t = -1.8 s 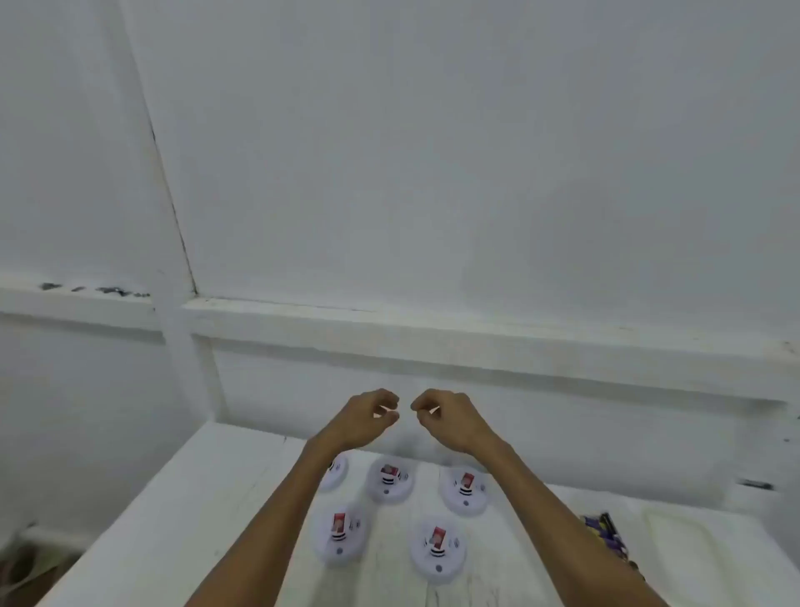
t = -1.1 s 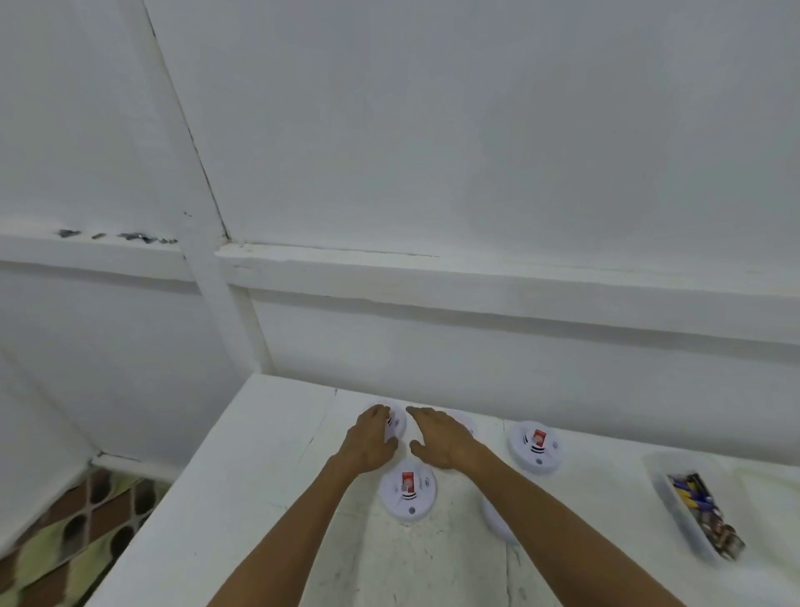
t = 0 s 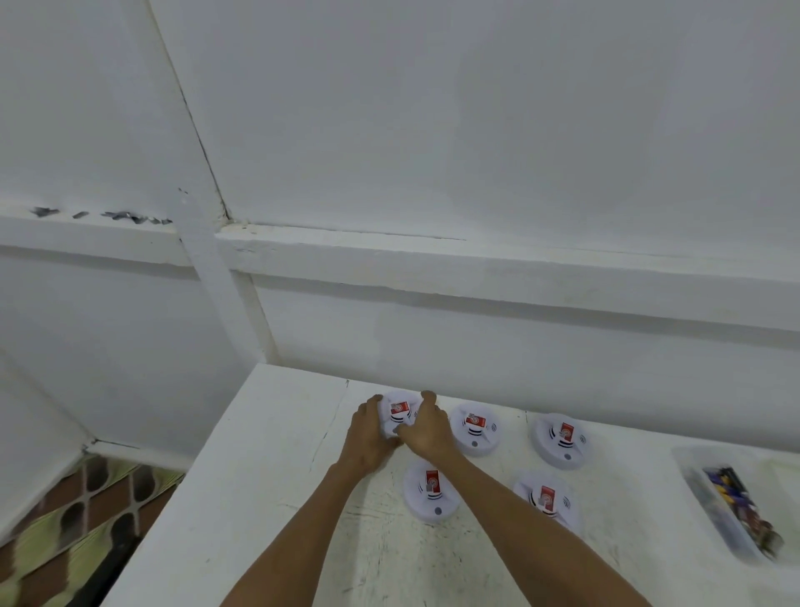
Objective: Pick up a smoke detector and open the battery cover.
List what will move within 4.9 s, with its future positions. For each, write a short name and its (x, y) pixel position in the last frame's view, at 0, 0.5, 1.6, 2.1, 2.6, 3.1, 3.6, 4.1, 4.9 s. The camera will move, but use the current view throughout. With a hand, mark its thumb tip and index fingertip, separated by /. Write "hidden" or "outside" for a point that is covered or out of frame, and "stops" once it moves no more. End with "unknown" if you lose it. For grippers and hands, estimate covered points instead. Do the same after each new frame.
white round smoke detector: (400, 412) (434, 395) (653, 490) (655, 500) (649, 508) (645, 513) (646, 514) (643, 512) (631, 506)
left hand: (408, 437)/(395, 418) (441, 429)/(427, 387) (695, 541)/(641, 464) (666, 499)/(638, 503) (661, 484)/(635, 486) (649, 481)/(644, 486) (662, 487)/(641, 481) (640, 485)/(652, 493) (640, 505)/(636, 490)
right hand: (399, 427)/(423, 399) (444, 385)/(453, 389) (691, 476)/(670, 474) (677, 516)/(681, 479) (654, 521)/(664, 504) (643, 521)/(656, 501) (646, 513)/(658, 495) (643, 517)/(655, 497) (649, 510)/(668, 497)

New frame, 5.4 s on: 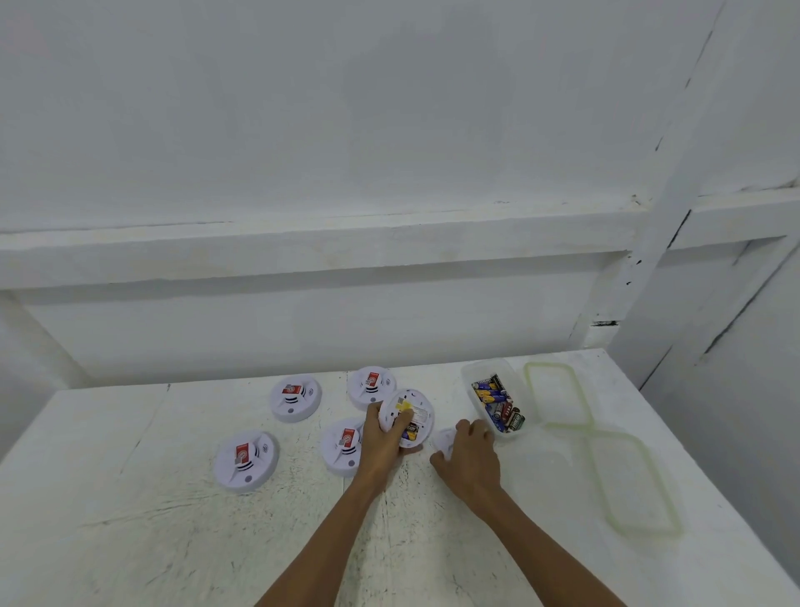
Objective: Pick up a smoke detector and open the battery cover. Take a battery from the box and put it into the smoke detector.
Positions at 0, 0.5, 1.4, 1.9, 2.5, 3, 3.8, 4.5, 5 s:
white round smoke detector: (408, 418) (413, 425) (423, 415) (411, 406) (415, 410) (420, 431) (435, 464) (434, 464) (443, 464)
blue and gold battery: (411, 429) (400, 420) (419, 421) (416, 421) (425, 413) (430, 438) (444, 463) (446, 465) (508, 447)
dark blue battery: (410, 436) (395, 424) (415, 428) hidden hidden hidden hidden hidden (450, 465)
left hand: (410, 415)/(396, 402) (422, 416)/(410, 404) (420, 422)/(417, 413) (425, 412)/(408, 392) (429, 411)/(408, 392) (430, 429)/(417, 415) (432, 448)/(426, 442) stops
right hand: (437, 450)/(457, 434) (435, 409)/(431, 396) (428, 413)/(446, 394) (430, 398)/(435, 387) (436, 408)/(434, 408) (439, 415)/(446, 422) (449, 454)/(457, 452) (450, 448)/(462, 448) (511, 435)/(516, 436)

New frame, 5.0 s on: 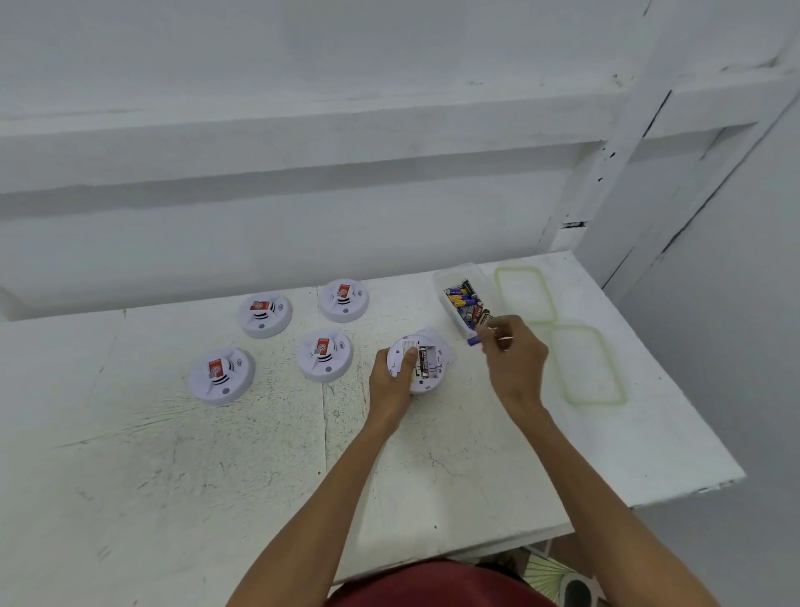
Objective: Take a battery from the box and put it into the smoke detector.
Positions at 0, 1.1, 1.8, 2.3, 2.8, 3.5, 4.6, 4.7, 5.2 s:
blue and gold battery: (479, 338) (491, 367) stops
dark blue battery: (424, 363) (424, 369) (422, 369) (422, 365) (445, 350) (498, 373) stops
right hand: (482, 329)/(486, 330) (425, 366)/(427, 359) (425, 377)/(429, 370) (432, 369)/(425, 360) (460, 363)/(447, 338) (514, 380)/(495, 374) (485, 300)/(478, 294) (482, 294)/(478, 287) (477, 324)/(478, 314)

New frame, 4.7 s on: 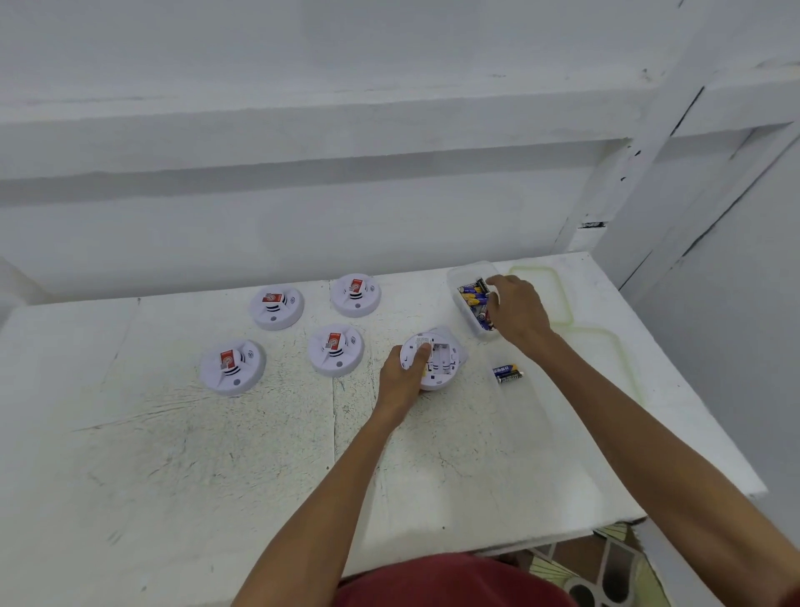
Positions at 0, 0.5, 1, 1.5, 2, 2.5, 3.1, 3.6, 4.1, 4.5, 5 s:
black battery: hidden hidden hidden (466, 294) (440, 332) (437, 354) stops
black battery: hidden hidden hidden hidden hidden hidden hidden hidden hidden (493, 300) (444, 320)
right hand: (497, 293)/(493, 286) (490, 323)/(492, 313) (486, 290)/(496, 307) (467, 293)/(462, 299) (434, 329)/(436, 323) (438, 360)/(441, 352) (436, 340)/(439, 333) (483, 312)/(477, 301) (489, 313)/(487, 312) (495, 295)/(497, 305) (433, 321)/(438, 327)

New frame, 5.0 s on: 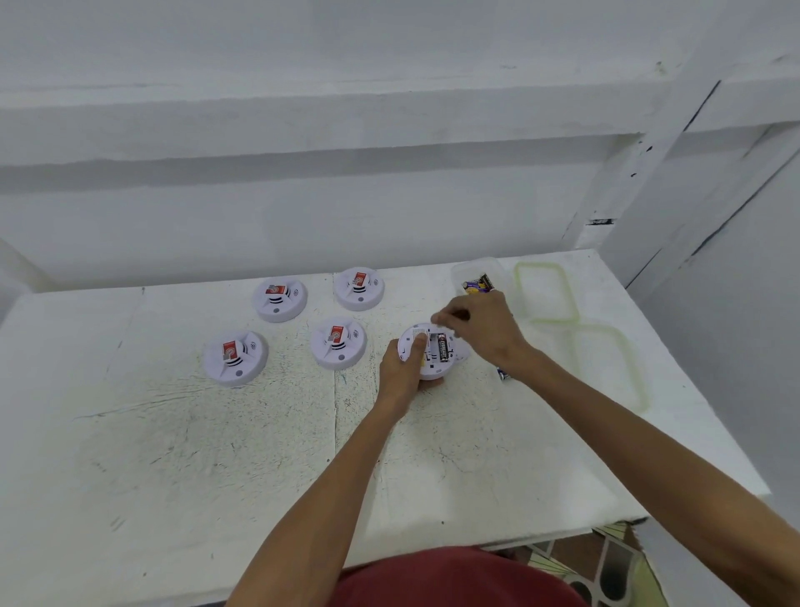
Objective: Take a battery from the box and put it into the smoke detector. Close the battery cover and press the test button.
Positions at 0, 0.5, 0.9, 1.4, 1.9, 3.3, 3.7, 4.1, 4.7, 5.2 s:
white round smoke detector: (428, 350) (424, 350) (425, 350) (422, 350) (415, 348) (402, 341) stops
white detector battery cover: (460, 347) (460, 347) (460, 347) (460, 347) (460, 347) (440, 336) (424, 318) (401, 338) stops
black battery: (442, 347) (445, 343) (447, 341) (445, 339) (429, 340) (418, 338) (415, 342) hidden hidden hidden
black battery: (448, 315) (437, 338) (437, 343) (434, 342) (422, 341) (410, 339) (408, 339) hidden hidden hidden
left hand: (422, 335)/(418, 339) (419, 334)/(418, 336) (417, 335)/(418, 332) (417, 333)/(417, 330) (408, 335)/(409, 332) (394, 347)/(386, 333) (390, 335)/(384, 317) (372, 325)/(397, 319) (387, 330)/(391, 322) (395, 336)/(384, 321)
right hand: (436, 316)/(441, 322) (424, 349)/(430, 345) (423, 355)/(426, 335) (419, 357)/(429, 336) (415, 344)/(422, 330) (431, 346)/(450, 331) (413, 325)/(428, 306) (401, 350)/(400, 328) (404, 349)/(399, 316) (415, 369)/(419, 322)

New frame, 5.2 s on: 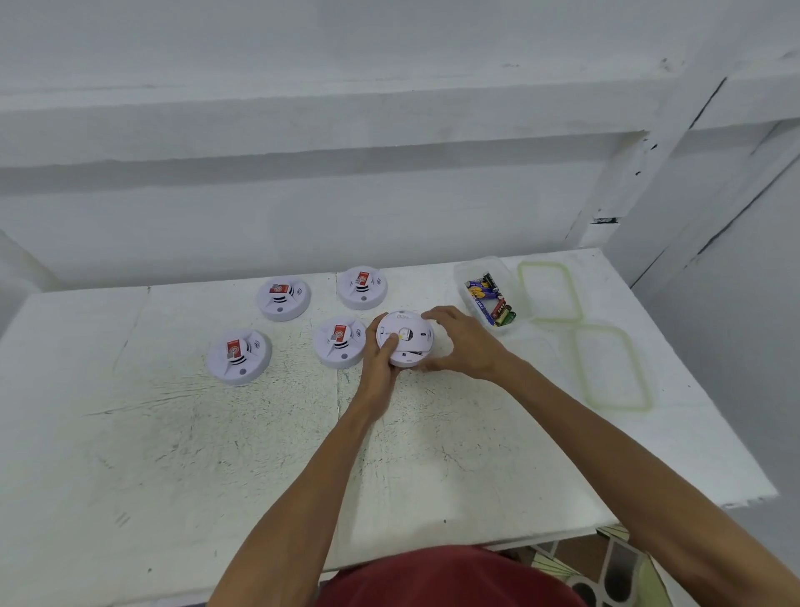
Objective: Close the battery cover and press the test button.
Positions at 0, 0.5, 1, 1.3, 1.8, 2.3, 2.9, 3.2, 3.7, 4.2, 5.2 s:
left hand: (398, 335)/(387, 320) (398, 335)/(388, 318) (398, 337)/(388, 319) (396, 335)/(386, 319) (394, 338)/(391, 323) (413, 343)/(395, 322) (415, 343)/(393, 320) (421, 347)/(401, 323) (413, 336)/(394, 317) (421, 341)/(398, 320) (408, 339)/(390, 319)
right hand: (418, 368)/(422, 321) (421, 350)/(418, 320) (421, 356)/(417, 320) (417, 354)/(414, 318) (410, 366)/(410, 322) (414, 360)/(417, 324) (414, 358)/(415, 319) (417, 361)/(421, 322) (410, 354)/(418, 319) (419, 355)/(421, 316) (410, 354)/(414, 317)

